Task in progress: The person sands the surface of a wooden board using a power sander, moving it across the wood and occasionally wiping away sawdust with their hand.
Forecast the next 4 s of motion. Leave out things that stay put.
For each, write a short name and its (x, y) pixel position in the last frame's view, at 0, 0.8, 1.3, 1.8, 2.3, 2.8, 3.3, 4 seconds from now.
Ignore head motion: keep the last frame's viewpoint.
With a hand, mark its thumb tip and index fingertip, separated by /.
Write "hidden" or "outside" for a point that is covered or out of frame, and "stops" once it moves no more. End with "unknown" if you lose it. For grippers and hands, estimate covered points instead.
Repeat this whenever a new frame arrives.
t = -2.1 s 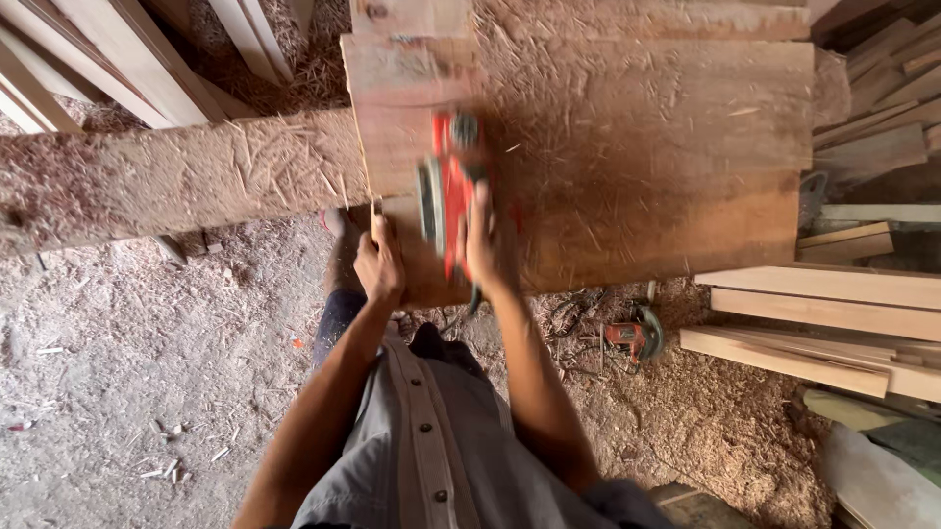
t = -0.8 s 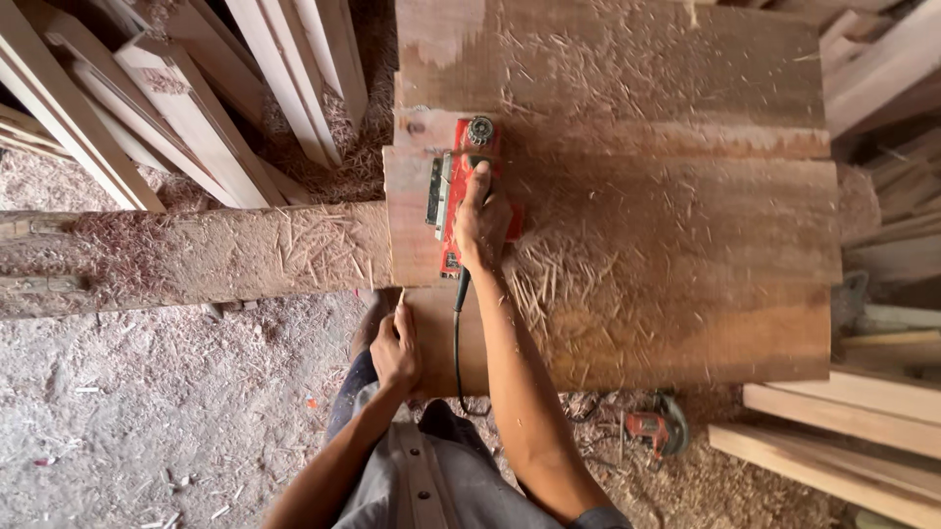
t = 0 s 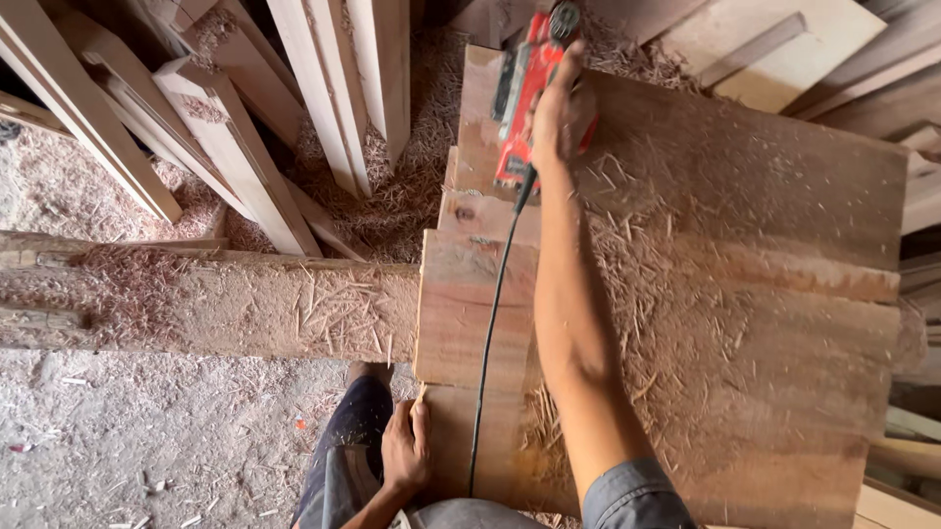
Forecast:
red electric hand planer: (537, 91) (515, 232) (489, 526) outside (501, 411) (525, 166) (536, 82) outside
thin wooden stick: (421, 394) (419, 397) (407, 404) (404, 400) (412, 407) (426, 403) (428, 429) (411, 413)
left hand: (419, 405)/(423, 412) (417, 412)/(420, 420) (393, 421)/(404, 414) (391, 422)/(405, 418) (410, 426)/(410, 423) (424, 415)/(427, 420) (432, 434)/(429, 424) (393, 417)/(413, 413)
right hand: (582, 45)/(548, 91) (548, 211)/(523, 239) outside outside (516, 415)/(503, 379) (556, 128)/(533, 171) (581, 21)/(561, 57) outside

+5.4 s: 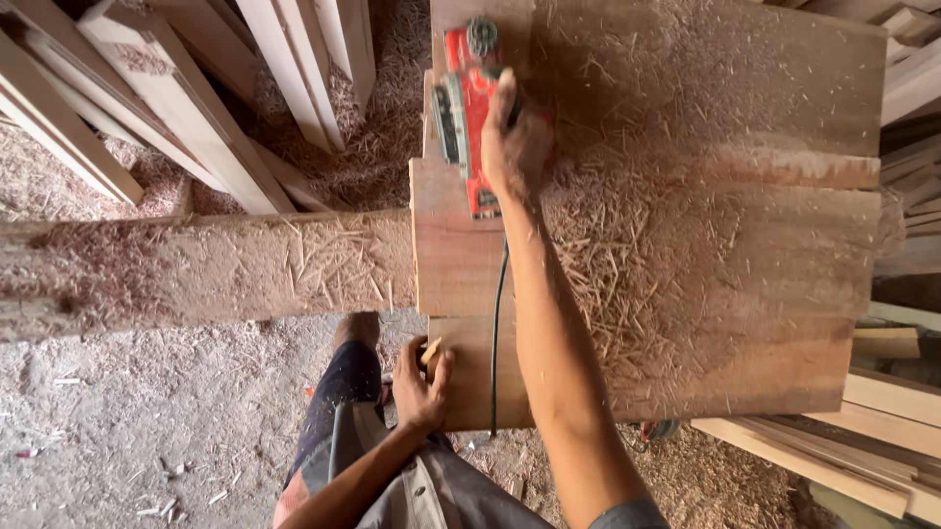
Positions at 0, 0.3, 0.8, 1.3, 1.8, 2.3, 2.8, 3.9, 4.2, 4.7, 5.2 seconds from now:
red electric hand planer: (476, 118) (472, 17) outside (464, 272) outside (421, 378) (413, 240) (438, 31) outside (446, 85) (442, 374)
thin wooden stick: (429, 351) (435, 355) (433, 363) (398, 371) (310, 397) (373, 370) (413, 377) (422, 376) (423, 380) (419, 374) (263, 439)
left hand: (447, 356)/(424, 341) (453, 356)/(426, 338) (454, 358)/(423, 341) (407, 369)/(391, 348) (327, 396)/(326, 388) (382, 386)/(391, 370) (428, 380)/(408, 365) (440, 381)/(418, 362) (442, 377)/(416, 361) (433, 377)/(413, 360) (239, 402)/(258, 394)
right hand: (506, 80)/(496, 121) outside outside (493, 259)/(477, 308) outside/(439, 519) (438, 374)/(438, 351) (430, 224)/(426, 225) outside/(445, 34) outside (479, 48)/(464, 96) (462, 374)/(434, 395)

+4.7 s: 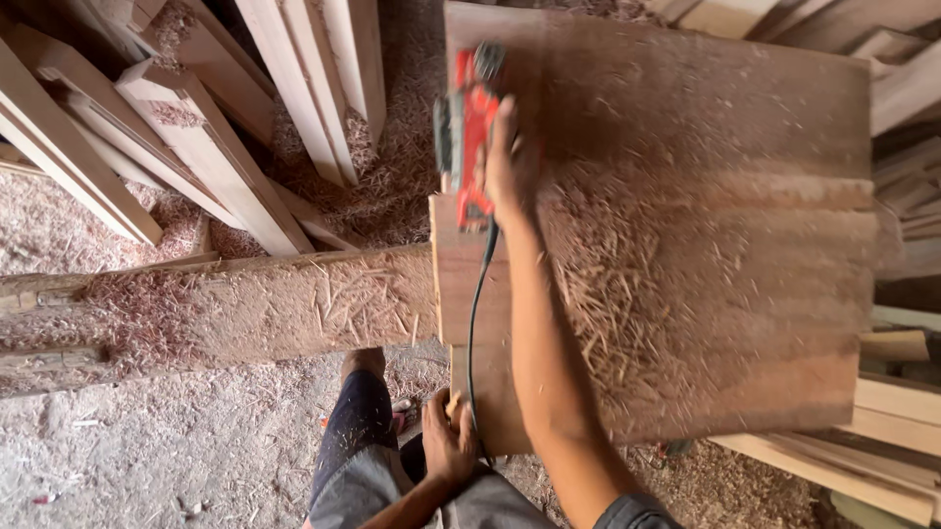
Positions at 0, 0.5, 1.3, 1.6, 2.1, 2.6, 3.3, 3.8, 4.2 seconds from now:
red electric hand planer: (475, 137) (483, 406) (585, 437) (588, 438) (583, 447) (582, 447) (577, 454) (596, 518) (586, 525)
thin wooden stick: (453, 404) (305, 476) (539, 392) (472, 411) (384, 436) (537, 444) hidden hidden hidden
left hand: (467, 407)/(446, 390) (282, 440)/(298, 431) (549, 397)/(538, 389) (450, 387)/(460, 382) (372, 464)/(388, 443) (514, 449)/(514, 433) (514, 377)/(527, 390) (423, 351)/(423, 344) (437, 350)/(437, 346)
right hand: (505, 104)/(490, 144) (503, 406)/(476, 427) (509, 470)/(541, 460) (504, 466)/(536, 463) (498, 479)/(533, 471) (498, 481)/(531, 477) (496, 486)/(530, 474) outside/(607, 514) outside/(585, 526)

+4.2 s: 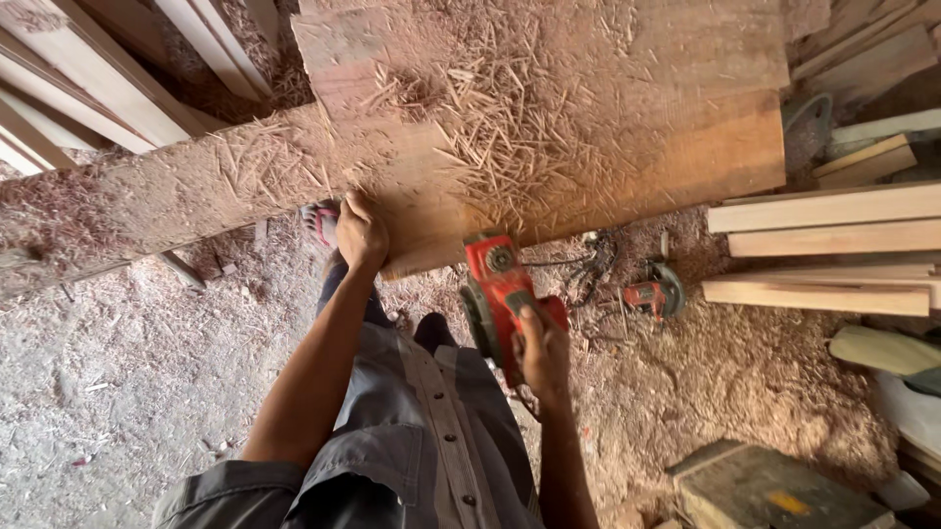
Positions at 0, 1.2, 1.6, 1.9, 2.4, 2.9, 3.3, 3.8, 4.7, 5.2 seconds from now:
red electric hand planer: (507, 309) outside outside (424, 51) (478, 294) (432, 133) (408, 37) outside outside (454, 230)
thin wooden stick: hidden (336, 244) (337, 251) (339, 268) hidden hidden hidden (332, 251) (330, 252) hidden
left hand: (353, 193)/(362, 201) (369, 202)/(370, 201) (367, 205)/(368, 205) (361, 200)/(359, 206) (351, 206)/(355, 218) (355, 208)/(343, 211) (357, 199)/(359, 214) (363, 189)/(367, 203) (364, 203)/(366, 216) (353, 212)/(352, 222)
right hand: (530, 310)/(511, 315) outside outside (441, 24)/(440, 86) (501, 304)/(482, 317) (447, 97)/(441, 140) outside/(411, 39) outside outside (445, 259)/(467, 236)

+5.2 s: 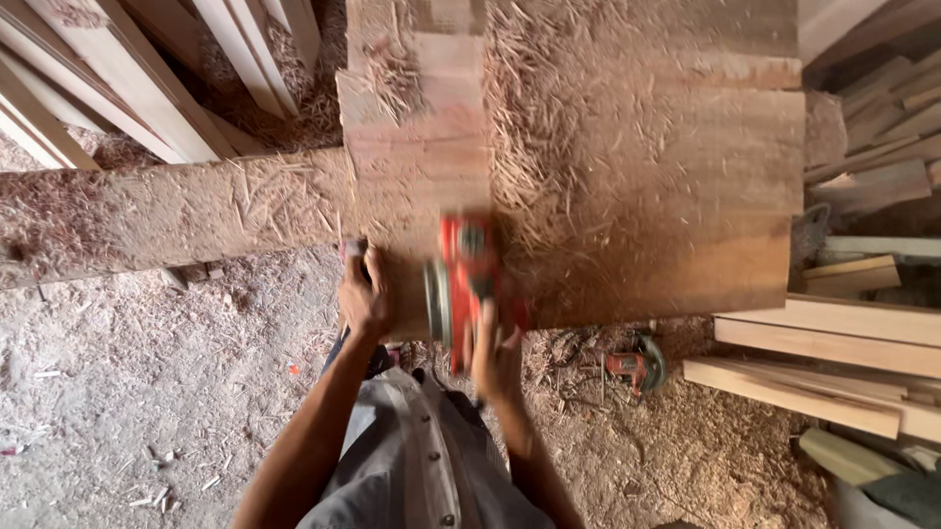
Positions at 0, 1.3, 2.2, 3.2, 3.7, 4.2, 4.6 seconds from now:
red electric hand planer: (472, 291) outside (483, 327) (503, 120) outside outside (508, 134)
thin wooden stick: hidden hidden hidden (333, 298) (344, 276) (347, 284) (338, 302)
left hand: (371, 250)/(367, 256) (378, 231)/(377, 234) (366, 230)/(368, 249) (395, 239)/(362, 233) (400, 228)/(366, 221) (403, 240)/(371, 232) (394, 237)/(370, 239)
right hand: (461, 319)/(483, 297) outside (498, 351)/(474, 369) (527, 84)/(507, 136) outside outside (538, 128)/(516, 177)

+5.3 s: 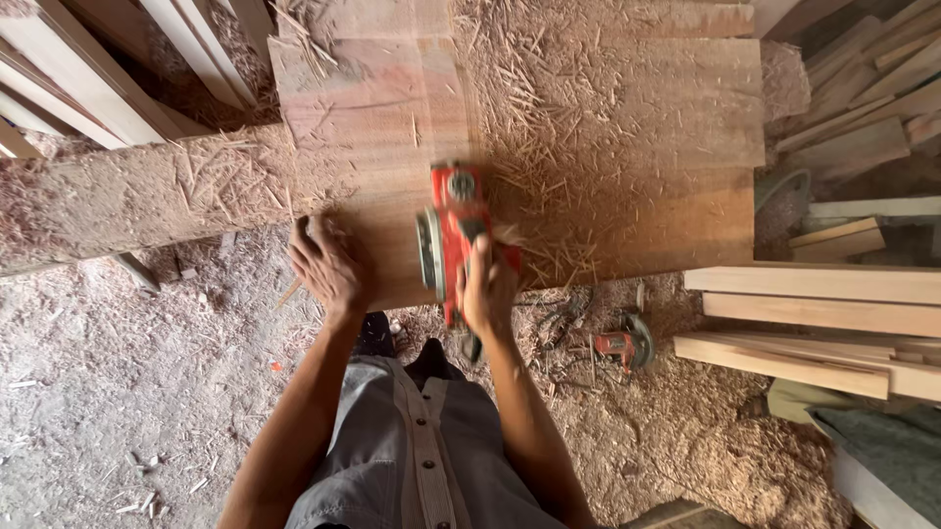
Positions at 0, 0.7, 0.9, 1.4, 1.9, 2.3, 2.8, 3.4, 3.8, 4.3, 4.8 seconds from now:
red electric hand planer: (463, 242) (422, 56) outside outside outside (431, 24) (487, 345) (440, 134) (417, 22) outside outside
thin wooden stick: (288, 292) (292, 269) (294, 262) (297, 243) (294, 260) (293, 262) (291, 266) (292, 255) (287, 230) (292, 221) (289, 233)
left hand: (339, 231)/(314, 212) (357, 230)/(346, 205) (364, 226)/(347, 199) (370, 222)/(350, 198) (374, 240)/(356, 216) (361, 248)/(352, 217) (351, 214)/(341, 203) (352, 211)/(342, 194) (351, 194)/(341, 174) (359, 198)/(346, 174) (357, 213)/(344, 188)
right hand: (483, 241)/(460, 271) (445, 13)/(430, 60) outside/(425, 5) outside outside outside/(446, 54) (513, 375)/(488, 384) (453, 104)/(452, 151) outside/(422, 22) outside outside

